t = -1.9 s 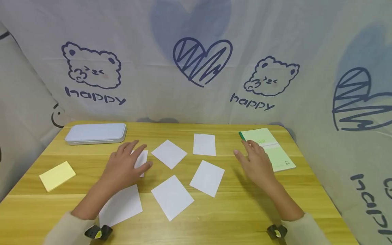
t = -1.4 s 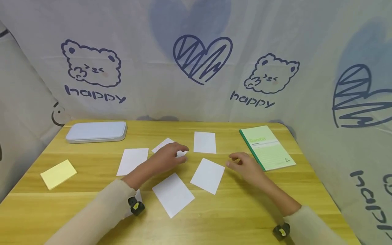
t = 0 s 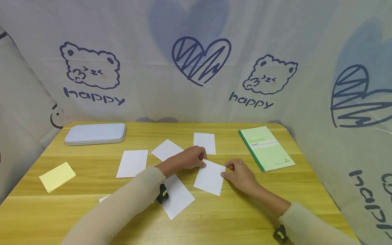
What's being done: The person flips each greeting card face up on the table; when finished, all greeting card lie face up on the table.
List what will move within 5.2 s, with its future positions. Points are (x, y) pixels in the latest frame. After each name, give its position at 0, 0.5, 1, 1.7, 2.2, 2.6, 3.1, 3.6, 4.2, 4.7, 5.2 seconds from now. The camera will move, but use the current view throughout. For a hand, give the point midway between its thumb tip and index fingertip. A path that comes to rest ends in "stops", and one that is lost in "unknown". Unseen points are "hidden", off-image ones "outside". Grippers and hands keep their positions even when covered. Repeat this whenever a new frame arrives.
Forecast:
greeting card with pink carnations: (210, 177) (207, 175) (203, 169) (196, 173) (209, 157) (205, 163) (212, 176) (211, 155) (214, 173) (223, 175) (225, 168)
left hand: (204, 161) (201, 156) (196, 150) (195, 150) (193, 148) (194, 149) (203, 150) (195, 149) (205, 158) (208, 163) (212, 157)
right hand: (221, 167) (223, 161) (218, 156) (211, 160) (222, 147) (220, 149) (208, 156) (223, 143) (219, 154) (231, 161) (233, 157)

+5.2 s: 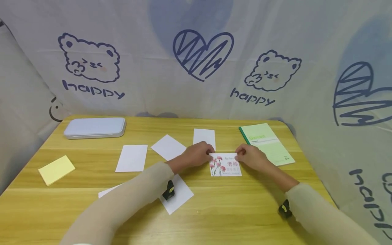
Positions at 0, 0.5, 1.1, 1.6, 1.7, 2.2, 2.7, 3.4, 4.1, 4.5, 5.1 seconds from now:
greeting card with red calligraphy: (205, 138) (205, 138) (205, 138) (205, 138) (205, 138) (201, 139) (201, 138) (200, 128) (193, 176) (199, 181) (203, 162)
left hand: (212, 154) (213, 151) (209, 141) (195, 129) (195, 129) (194, 131) (193, 129) (193, 117) (189, 152) (190, 156) (187, 152)
right hand: (232, 154) (234, 152) (229, 139) (208, 129) (208, 130) (208, 132) (209, 131) (212, 118) (209, 163) (210, 166) (220, 150)

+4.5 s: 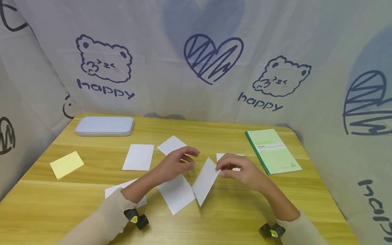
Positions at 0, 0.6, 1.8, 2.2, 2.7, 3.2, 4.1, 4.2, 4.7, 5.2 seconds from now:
greeting card with red calligraphy: (206, 181) (210, 162) (220, 180) (233, 193) (239, 196) stops
left hand: (197, 157) (194, 154) (204, 163) (216, 177) (218, 180) (218, 178) (175, 138) stops
right hand: (216, 168) (226, 152) (228, 165) (241, 177) (245, 179) (243, 178) (212, 149) (204, 148) (187, 148) (187, 149)

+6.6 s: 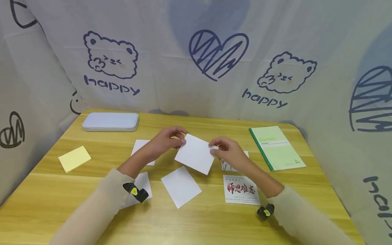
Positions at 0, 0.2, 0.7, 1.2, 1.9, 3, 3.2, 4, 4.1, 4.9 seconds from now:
greeting card with pink carnations: (197, 154) (200, 160) (203, 165) (210, 149) (213, 132) (210, 155) (211, 155) (209, 156) (209, 156) (205, 156)
left hand: (186, 137) (189, 141) (193, 147) (194, 144) (191, 138) (190, 137) (192, 139) (191, 146) (191, 146) (187, 145)
right hand: (208, 147) (213, 154) (218, 161) (226, 146) (223, 145) (219, 145) (217, 144) (212, 147) stops

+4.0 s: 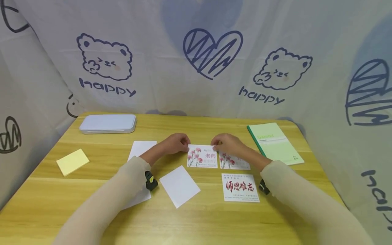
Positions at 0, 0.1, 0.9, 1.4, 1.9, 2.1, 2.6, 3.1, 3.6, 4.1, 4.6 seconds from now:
greeting card with pink carnations: (202, 156) (202, 156) (194, 159) stops
greeting card with sunflowers: (180, 186) (180, 186) (180, 186) (180, 186) (178, 185) (178, 185) (176, 185) (172, 176) (187, 180) (196, 181) (202, 164)
left hand: (189, 145) (188, 146) (185, 145) (166, 163) (164, 173) (165, 172) (163, 174) (162, 161) (180, 157) (194, 156) (187, 149)
right hand: (210, 146) (210, 146) (207, 145) (187, 159) (178, 169) (179, 169) (178, 168) (180, 158) (199, 165) (211, 170) (215, 153)

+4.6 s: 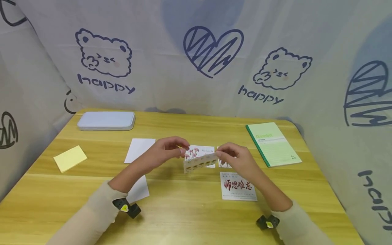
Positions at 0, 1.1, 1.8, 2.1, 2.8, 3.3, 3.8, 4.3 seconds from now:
greeting card with sunflowers: (201, 162) (203, 182) (201, 186) stops
left hand: (186, 147) (187, 167) (186, 171) (187, 171) (142, 146) (135, 142) stops
right hand: (215, 152) (213, 168) (210, 171) (211, 171) (178, 144) (157, 140) (153, 140) (154, 141)

